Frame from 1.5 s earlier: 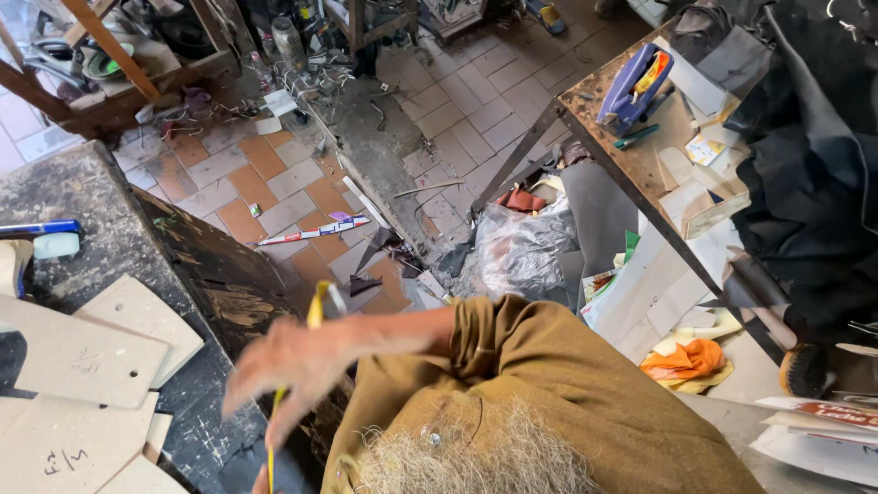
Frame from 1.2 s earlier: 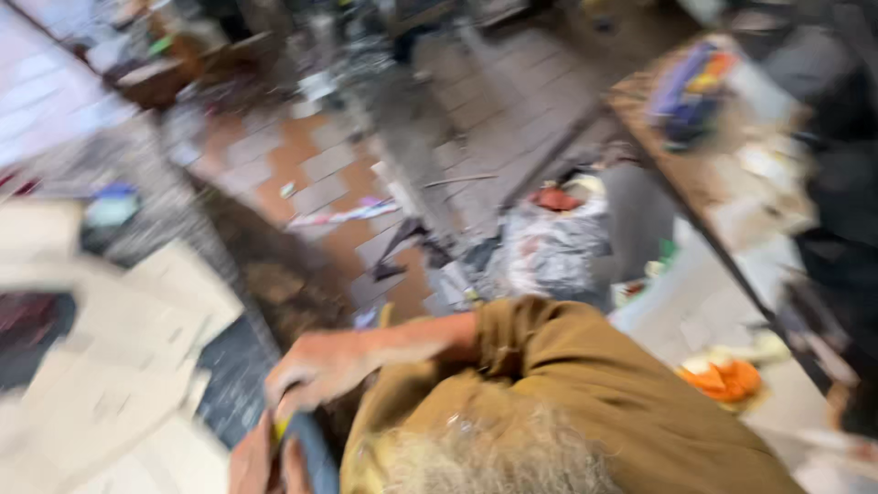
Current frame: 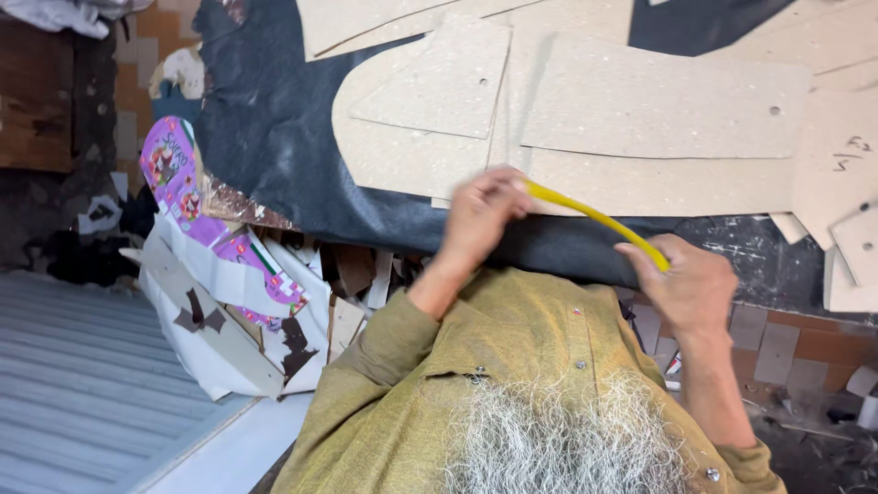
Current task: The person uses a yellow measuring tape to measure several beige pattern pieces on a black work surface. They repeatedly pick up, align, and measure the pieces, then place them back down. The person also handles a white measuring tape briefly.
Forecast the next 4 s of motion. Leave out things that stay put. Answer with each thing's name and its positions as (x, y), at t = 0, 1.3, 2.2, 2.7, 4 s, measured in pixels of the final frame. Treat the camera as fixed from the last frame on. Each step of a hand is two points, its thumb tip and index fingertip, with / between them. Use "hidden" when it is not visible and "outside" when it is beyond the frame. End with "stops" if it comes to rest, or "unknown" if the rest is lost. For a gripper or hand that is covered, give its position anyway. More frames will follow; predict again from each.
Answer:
yellow measuring tape: (598, 217) (455, 134) (507, 133) (513, 169) (556, 160)
left hand: (515, 188)/(519, 175) (311, 119)/(305, 116) (356, 116)/(350, 113) (363, 149)/(358, 146) (336, 157)/(336, 152)
right hand: (630, 248)/(645, 247) (610, 151)/(636, 160) (675, 153)/(703, 164) (679, 194)/(704, 202) (800, 184)/(816, 185)

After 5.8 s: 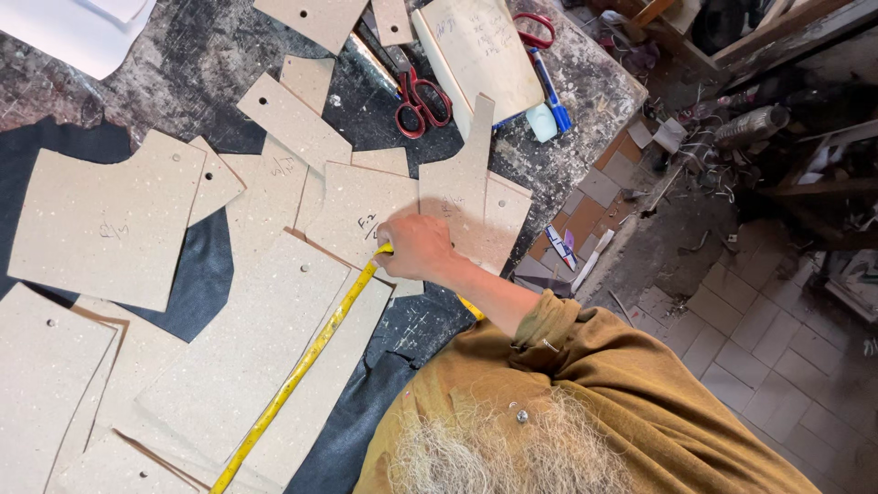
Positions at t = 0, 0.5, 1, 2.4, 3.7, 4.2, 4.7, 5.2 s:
yellow measuring tape: (281, 398) (283, 407) (300, 400) (278, 388) (365, 473) stops
round-topped beige pattern piece: (137, 473) (137, 473) (137, 473) (137, 473) outside (386, 336) (425, 129) hidden
small trapezoid beige pattern piece: (123, 467) (123, 467) (123, 467) (123, 467) outside (340, 311) (357, 94) hidden
wide tapered beige pattern piece: (302, 391) (302, 391) (302, 391) (302, 391) (322, 388) (231, 397) (205, 228) hidden
narrower tapered beige pattern piece: (240, 350) (240, 350) (240, 350) (240, 350) (286, 351) (200, 357) (170, 203) hidden
right hand: (378, 265)/(386, 252) (386, 262)/(389, 243) (386, 259)/(400, 245) (350, 268)/(366, 225) (410, 339)/(400, 310) (411, 356)/(389, 319) (421, 176)/(417, 151) (275, 69)/(261, 60)

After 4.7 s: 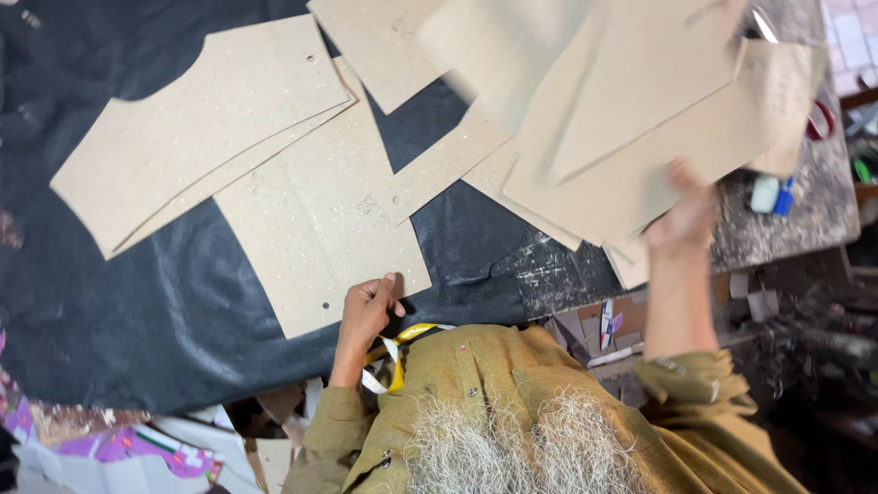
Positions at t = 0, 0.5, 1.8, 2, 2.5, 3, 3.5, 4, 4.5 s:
long beige pattern strip: (446, 162) (446, 162) (574, 123) (593, 118) (593, 103) (522, 89) (517, 81) (519, 122) (519, 122)
square beige pattern piece: (501, 178) (501, 178) (515, 138) (526, 145) (477, 266) (377, 242) (349, 233) (345, 225) (362, 214)
broad beige pattern piece with curved notch: (377, 41) (377, 41) (377, 41) (377, 41) (377, 41) (377, 41) (377, 41) (370, 93) (383, 58)
left hand: (388, 274)/(390, 306) (377, 279)/(386, 309) (480, 186)/(441, 153) (481, 173)/(466, 185) (409, 298)/(414, 287) (326, 337)/(334, 310) (320, 304)/(318, 291) (304, 297)/(289, 272) (294, 277)/(277, 258)
right hand: (674, 158)/(674, 140) (634, 2)/outside (551, 207)/(558, 186) (588, 208)/(596, 182) (585, 196)/(585, 171) (535, 187)/(526, 158) (456, 171)/(455, 150) (438, 152)/(444, 69) (441, 55)/(462, 21)

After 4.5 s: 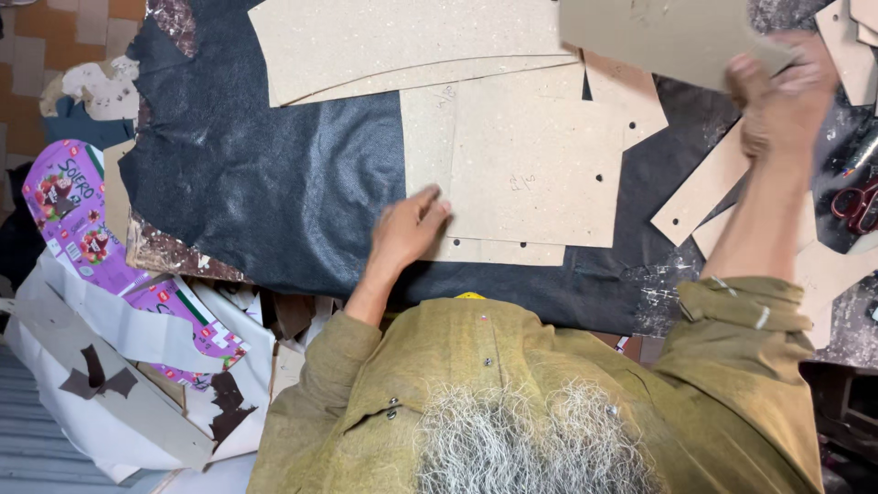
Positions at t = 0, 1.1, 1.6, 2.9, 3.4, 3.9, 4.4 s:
long beige pattern strip: (720, 167) (720, 167) (720, 167) (720, 167) (747, 195) (522, 206) (442, 246)
broad beige pattern piece with curved notch: (658, 30) (403, 166) (403, 166) (407, 157) stops
left hand: (444, 202)/(429, 177) (361, 216)/(359, 208) (356, 212)/(356, 210) (307, 249)/(285, 264) (386, 252)/(370, 257) (429, 224)/(454, 202) (312, 249)/(294, 237)
right hand: (719, 52)/(750, 29) (470, 129)/(473, 87) (471, 129)/(475, 90) (641, 168)/(701, 151) (680, 263)/(682, 247) (578, 375)/(569, 356) (599, 262)/(612, 249)

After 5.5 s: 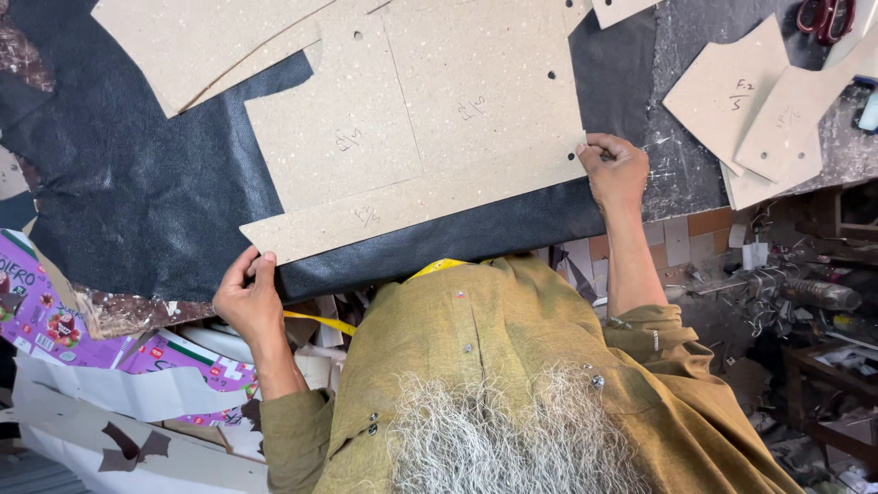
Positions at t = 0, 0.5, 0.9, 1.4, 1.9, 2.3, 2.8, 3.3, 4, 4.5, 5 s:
L-shaped beige pattern piece: (789, 121) (789, 121) (797, 105) (749, 90) (317, 169) (281, 189) (244, 177) (208, 184) (163, 198) (146, 199) (146, 199)
left hand: (268, 255)/(256, 247) (266, 255)/(253, 256) (275, 284)/(271, 289) (391, 284)/(388, 285) (299, 262)/(302, 258) (256, 261)/(264, 255) (244, 235)/(254, 230) (201, 235)/(203, 227) (150, 243)/(160, 248) (143, 264)/(119, 267) (297, 249)/(242, 229)
right hand: (581, 148)/(586, 139) (572, 152)/(582, 142) (737, 135)/(818, 129) (765, 97)/(802, 82) (357, 184)/(354, 169) (307, 152)/(298, 155) (271, 160)/(264, 161) (292, 154)/(281, 149) (569, 465)/(546, 410) unknown

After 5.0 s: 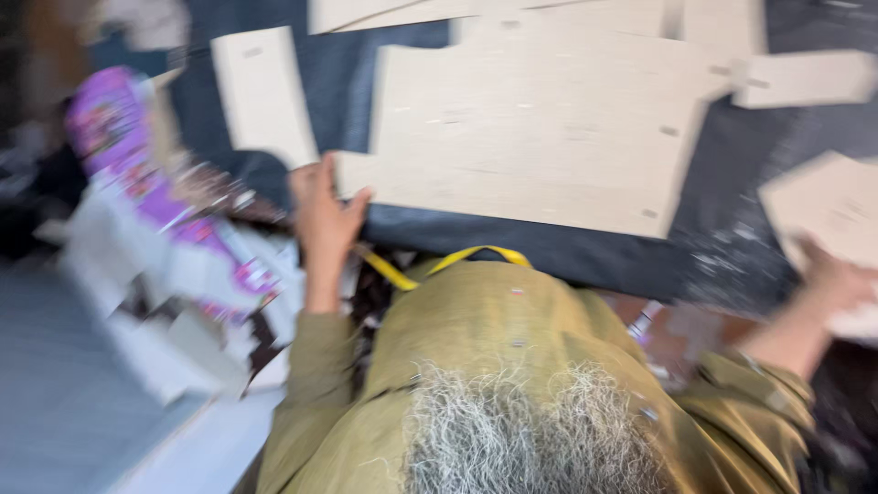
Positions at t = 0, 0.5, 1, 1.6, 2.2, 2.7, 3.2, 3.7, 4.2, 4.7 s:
long beige pattern strip: (501, 196) (487, 207) (515, 208) (497, 209) (480, 204) stops
L-shaped beige pattern piece: (265, 93) (265, 93) (265, 93) (265, 93) (265, 93) (248, 91) (240, 86) stops
beige pattern piece marked F-2/S: (824, 217) (830, 209) (790, 197) (741, 95) (382, 109) (375, 110) stops
large curved beige pattern piece: (377, 11) (377, 11) (377, 11) (377, 11) (377, 11) (377, 11) outside outside outside outside
left hand: (367, 194)/(330, 157) (373, 202)/(342, 174) (393, 234)/(370, 186) (337, 210)/(331, 204) (329, 190)/(307, 161) (324, 152)/(304, 125) (336, 165)/(298, 120) (354, 186)/(310, 124) (365, 181)/(321, 128) (361, 189)/(321, 134)

